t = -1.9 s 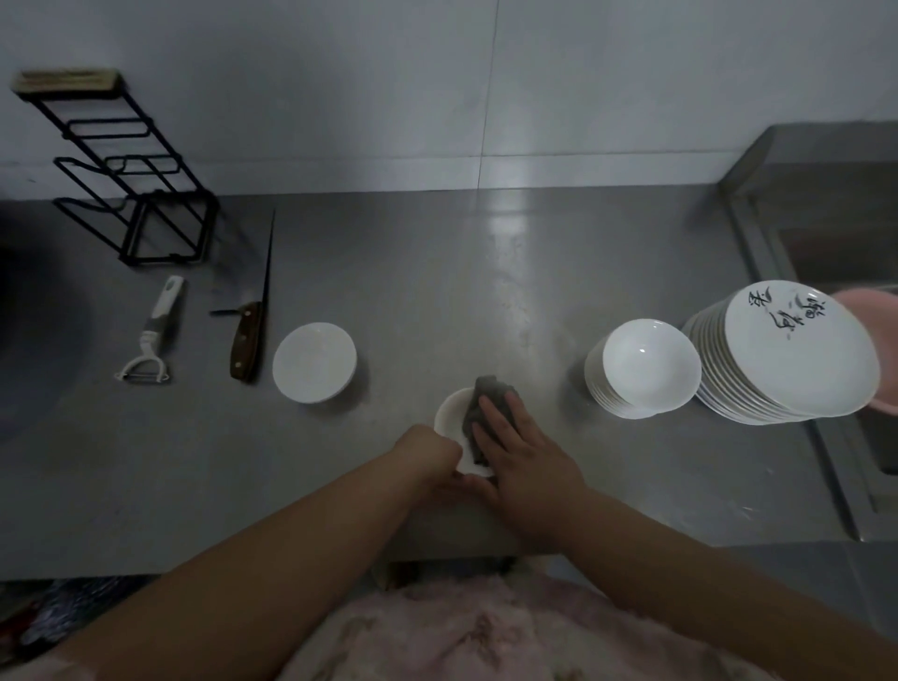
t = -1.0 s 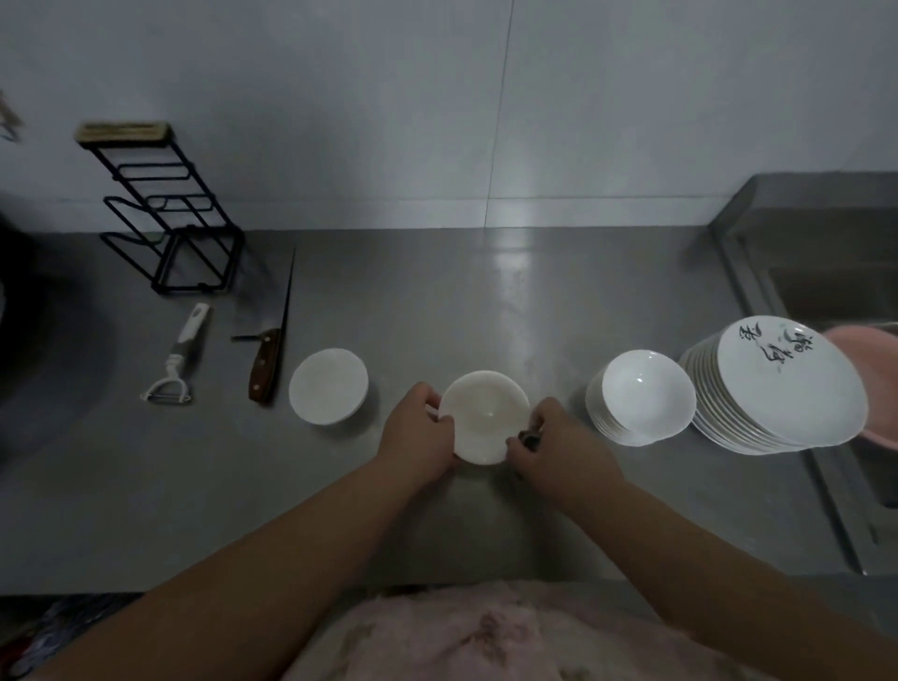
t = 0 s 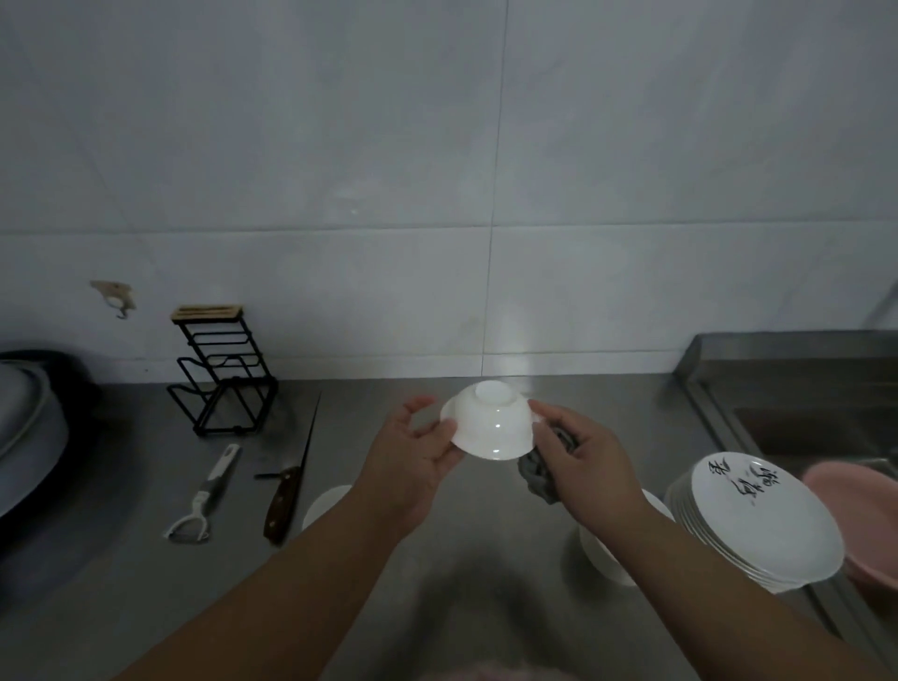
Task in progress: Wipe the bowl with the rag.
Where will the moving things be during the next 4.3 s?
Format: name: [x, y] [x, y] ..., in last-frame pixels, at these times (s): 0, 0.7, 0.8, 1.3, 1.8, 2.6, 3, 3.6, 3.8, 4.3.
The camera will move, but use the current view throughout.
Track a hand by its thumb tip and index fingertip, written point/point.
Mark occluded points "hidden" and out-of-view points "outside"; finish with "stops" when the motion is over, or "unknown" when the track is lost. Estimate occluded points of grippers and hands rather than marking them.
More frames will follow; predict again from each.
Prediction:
small white bowl: [490, 420] [495, 436] [499, 435] [518, 438] [531, 438] [531, 432] [531, 446] [538, 428] [543, 431] [598, 470]
dark gray rag: [542, 468] [533, 461] [541, 453] [557, 434] [563, 433] [571, 426] [570, 435] [550, 479] [554, 510] [673, 549]
left hand: [454, 423]/[440, 404] [471, 452]/[473, 423] [477, 449]/[481, 421] [507, 461]/[507, 429] [519, 458]/[525, 427] [513, 421]/[527, 407] [512, 418]/[524, 411] [526, 444]/[535, 421] [528, 460]/[541, 445] [562, 463]/[575, 451]
right hand: [539, 423]/[518, 413] [550, 429]/[522, 413] [554, 433]/[539, 404] [559, 404]/[546, 389] [577, 402]/[561, 388] [571, 407]/[563, 383] [573, 411]/[559, 392] [577, 425]/[551, 431] [571, 444]/[536, 474] [664, 472]/[658, 507]

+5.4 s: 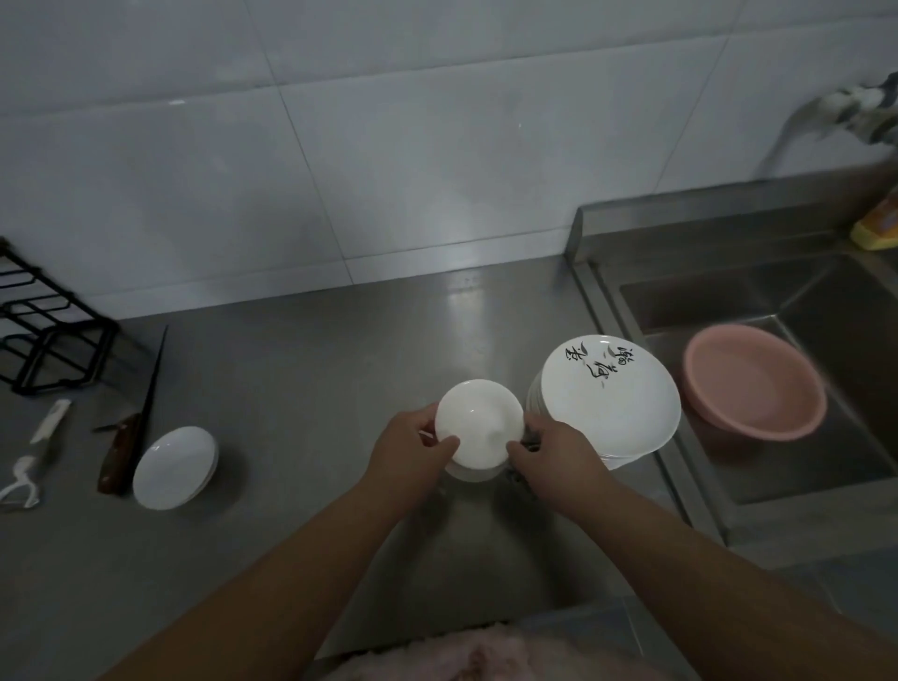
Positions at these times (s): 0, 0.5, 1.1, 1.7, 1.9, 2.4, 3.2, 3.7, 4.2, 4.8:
small white bowl: [175, 468] [175, 468] [175, 468] [176, 465] [182, 462] [229, 481] [300, 516] stops
dark gray rag: [529, 447] [521, 442] [356, 450] [216, 480] [218, 475] [270, 491] [296, 503] [308, 505] stops
left hand: [454, 436]/[453, 402] [448, 441]/[423, 394] [227, 469]/[217, 444] [144, 490]/[139, 474] [151, 488]/[136, 471] [193, 494]/[191, 467] [265, 527]/[268, 505] [265, 527]/[269, 511] [269, 513]/[263, 520] [271, 512]/[273, 495]
right hand: [512, 446]/[509, 442] [504, 435]/[516, 423] [325, 442]/[354, 409] [187, 482]/[211, 446] [190, 479]/[218, 445] [245, 482]/[272, 455] [291, 488]/[310, 460] [269, 589]/[296, 513] [283, 576]/[301, 523] [273, 573]/[301, 517]

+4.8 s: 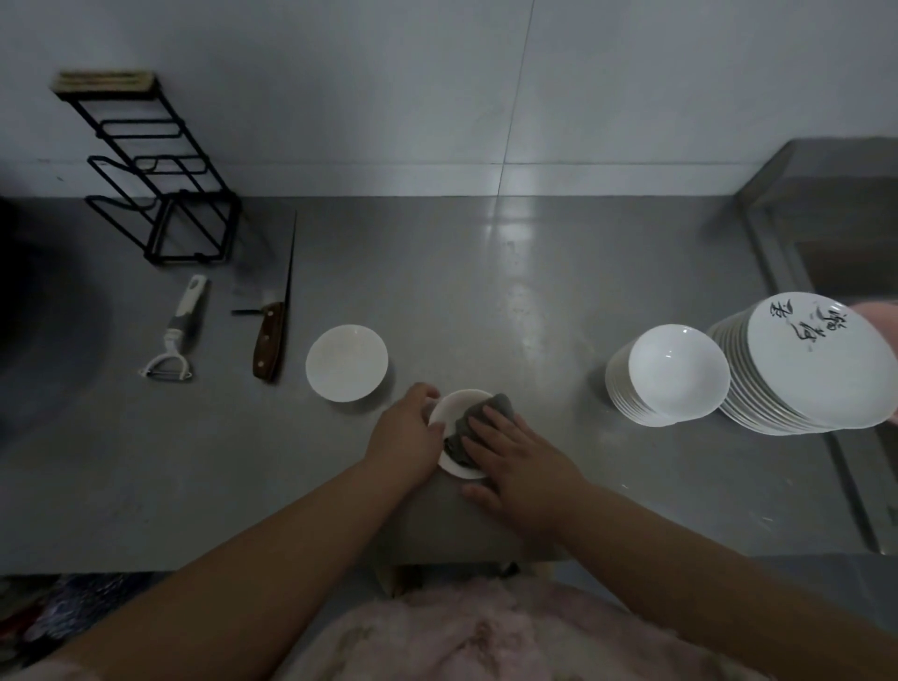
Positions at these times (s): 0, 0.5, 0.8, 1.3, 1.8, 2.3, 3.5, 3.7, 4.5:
small white bowl: [467, 431] [471, 433] [475, 426] [481, 427] [487, 424] [497, 358] [526, 239] [527, 233] [592, 254]
dark gray rag: [477, 427] [479, 426] [487, 424] [493, 426] [505, 437] [542, 406] [598, 254] [591, 272] [626, 247]
left hand: [439, 423]/[437, 406] [443, 416]/[443, 402] [453, 453]/[439, 438] [459, 450]/[458, 451] [451, 418]/[451, 418] [447, 351]/[444, 353] [484, 263]/[485, 221] [487, 262]/[487, 216] [535, 207]/[569, 199]
right hand: [461, 482]/[464, 432] [465, 485]/[467, 436] [466, 475]/[473, 432] [466, 475]/[475, 433] [473, 463]/[481, 470] [532, 358]/[538, 354] [631, 218]/[570, 241] [621, 243]/[587, 213] [666, 195]/[632, 160]

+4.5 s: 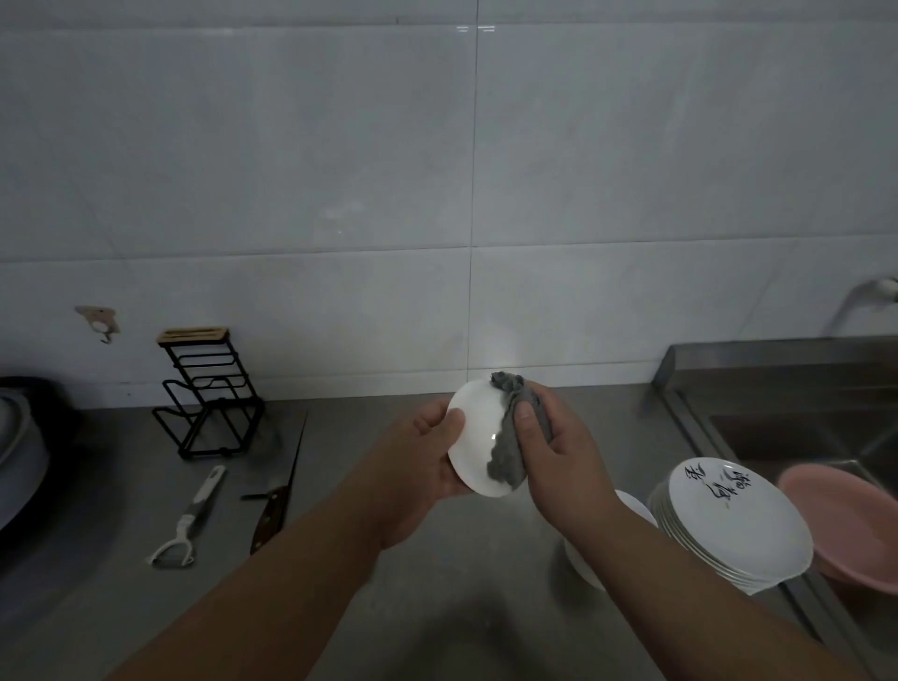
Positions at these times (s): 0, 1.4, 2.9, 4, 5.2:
small white bowl: [484, 437] [499, 438] [622, 499] [622, 528] [618, 528]
dark gray rag: [512, 431] [528, 429] [698, 561] [678, 546] [377, 554]
left hand: [455, 410]/[476, 405] [480, 422]/[491, 408] [584, 484]/[597, 482] [608, 552]/[582, 502] [310, 552]/[308, 537]
right hand: [524, 401]/[509, 382] [538, 406]/[522, 396] [681, 480]/[657, 535] [664, 547]/[652, 509] [353, 546]/[372, 531]

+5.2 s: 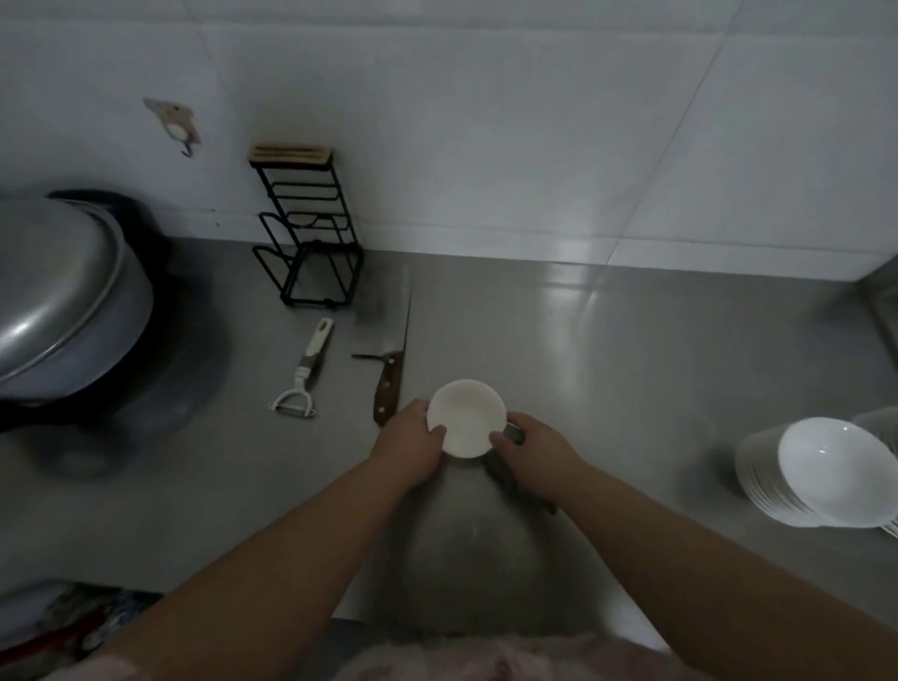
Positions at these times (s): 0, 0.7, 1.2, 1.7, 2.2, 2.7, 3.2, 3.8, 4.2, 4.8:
small white bowl: [466, 418] [544, 499] [547, 497] [554, 490] [554, 495] [567, 499] [581, 491] [586, 481] [606, 419] [694, 341]
dark gray rag: [514, 441] [599, 511] [568, 491] [560, 510] [573, 503] [584, 503] [599, 507] [607, 513] [687, 524] [752, 440]
left hand: [441, 428]/[434, 410] [510, 498]/[506, 501] [517, 499]/[522, 491] [521, 511]/[519, 505] [525, 512]/[523, 504] [540, 517]/[535, 506] [553, 513]/[545, 510] [552, 484]/[551, 482] [562, 421]/[560, 417] [642, 341]/[639, 341]
right hand: [491, 431]/[504, 414] [581, 503]/[582, 488] [534, 552]/[534, 494] [533, 547]/[529, 510] [551, 570]/[553, 521] [557, 556]/[560, 516] [570, 555]/[565, 511] [584, 530]/[592, 538] [669, 423]/[660, 435] [786, 336]/[776, 348]

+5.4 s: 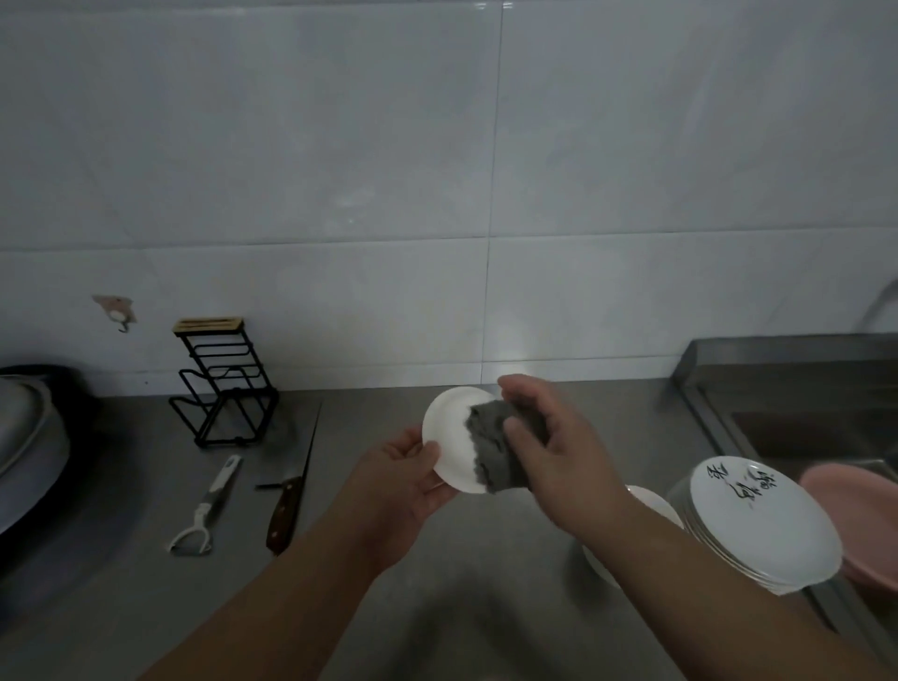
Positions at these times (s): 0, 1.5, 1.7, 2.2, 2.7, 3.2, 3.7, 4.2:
small white bowl: [462, 440] [502, 446] [512, 455] [544, 452] [597, 475] [677, 544] [647, 524] [643, 527]
dark gray rag: [500, 444] [539, 448] [549, 456] [578, 467] [630, 508] [732, 588] [702, 538] [719, 567]
left hand: [438, 446]/[448, 428] [478, 434]/[490, 420] [497, 465]/[502, 435] [532, 459]/[538, 449] [572, 477]/[590, 473] [626, 534]/[648, 507] [622, 529]/[625, 510] [630, 536]/[604, 489]
right hand: [511, 418]/[498, 389] [530, 422]/[531, 381] [542, 426]/[539, 390] [583, 431]/[570, 416] [637, 472]/[623, 461] [729, 514]/[712, 528] [684, 531]/[679, 517] [696, 549]/[707, 541]

